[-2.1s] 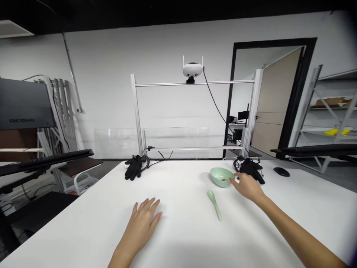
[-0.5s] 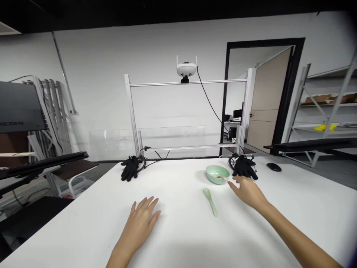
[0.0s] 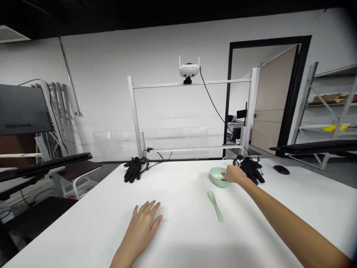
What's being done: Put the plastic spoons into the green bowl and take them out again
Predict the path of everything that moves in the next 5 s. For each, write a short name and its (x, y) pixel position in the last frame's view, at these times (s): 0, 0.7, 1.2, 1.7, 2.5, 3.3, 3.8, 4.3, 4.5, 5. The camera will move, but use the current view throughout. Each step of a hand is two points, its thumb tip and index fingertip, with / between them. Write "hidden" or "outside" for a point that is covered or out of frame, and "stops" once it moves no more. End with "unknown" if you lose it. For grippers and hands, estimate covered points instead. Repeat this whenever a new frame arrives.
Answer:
pink plastic spoon: (223, 179) (223, 178) (227, 177) (224, 200) (224, 206) (226, 209) stops
green plastic spoon: (215, 205) (215, 205) (215, 205) (215, 205) (215, 205) (215, 205) (215, 205) (214, 201) (213, 202) (228, 196)
right hand: (225, 175)/(229, 177) (221, 174)/(230, 175) (229, 179)/(234, 185) (229, 202)/(232, 209) (228, 208)/(230, 213) (222, 195)/(229, 209) (216, 200)/(219, 202) (217, 205)/(217, 202) (217, 203)/(217, 201) (231, 198)/(234, 205)

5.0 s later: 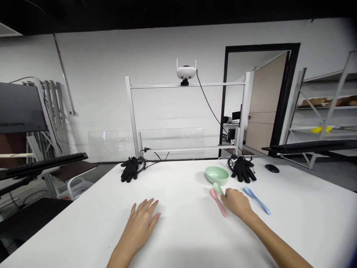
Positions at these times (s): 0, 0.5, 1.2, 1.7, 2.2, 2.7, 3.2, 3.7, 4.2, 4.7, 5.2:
green plastic spoon: (221, 194) (231, 198) stops
right hand: (225, 195)/(228, 202) (235, 201)/(236, 204) (234, 202)/(237, 206) (233, 202)/(237, 206) (231, 196)/(236, 201) (238, 199)/(240, 188) (240, 203)/(240, 193) (239, 202)/(239, 193) (238, 201)/(238, 192) (221, 195)/(227, 204) (222, 203)/(222, 206)

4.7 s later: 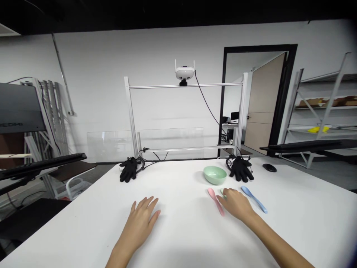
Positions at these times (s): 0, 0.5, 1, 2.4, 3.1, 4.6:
pink plastic spoon: (216, 201) (216, 198) (218, 175) stops
right hand: (220, 194)/(226, 203) (220, 202)/(221, 205) (222, 178)/(225, 182) (218, 172)/(224, 174) (229, 199)/(230, 193) (218, 171)/(221, 171)

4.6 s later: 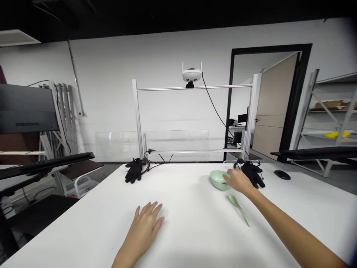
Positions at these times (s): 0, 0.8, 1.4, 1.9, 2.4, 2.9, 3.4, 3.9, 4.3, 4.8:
pink plastic spoon: (225, 182) (222, 181) (236, 191) (247, 205) (246, 208) stops
green plastic spoon: (240, 209) (240, 209) (240, 209) (240, 209) (240, 209) (240, 209) (240, 209) (235, 205) (229, 203) (215, 206)
right hand: (225, 176)/(228, 176) (221, 179)/(229, 177) (241, 197)/(246, 206) (251, 208)/(256, 219) (248, 209)/(253, 220) (248, 209)/(253, 221) (241, 199)/(248, 214) (243, 209)/(240, 206) (234, 205)/(236, 207) (220, 207)/(221, 208)

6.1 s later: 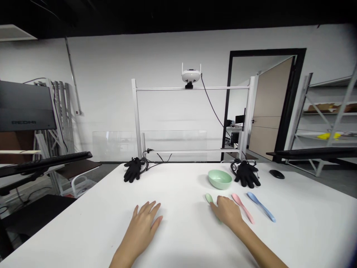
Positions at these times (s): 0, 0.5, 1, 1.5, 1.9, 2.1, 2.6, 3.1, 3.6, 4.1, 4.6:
pink plastic spoon: (243, 208) (243, 208) (243, 208) (243, 208) (243, 208) (245, 205) (243, 205) (231, 178) (223, 178) hidden hidden
right hand: (213, 200)/(219, 207) (227, 195)/(228, 187) (238, 204)/(239, 194) (236, 205)/(237, 196) (239, 201)/(240, 202) (241, 206)/(248, 214) (247, 208)/(249, 215) (236, 181)/(238, 188) (222, 176)/(229, 179) unknown

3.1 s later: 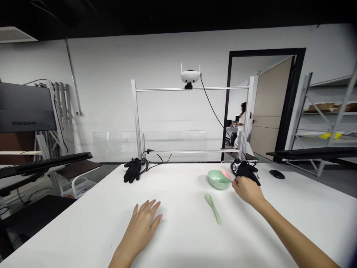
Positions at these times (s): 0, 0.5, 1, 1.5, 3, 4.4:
pink plastic spoon: (230, 178) (222, 178) hidden hidden (225, 183) (221, 182)
right hand: (235, 181)/(238, 188) (222, 176)/(229, 179) unknown

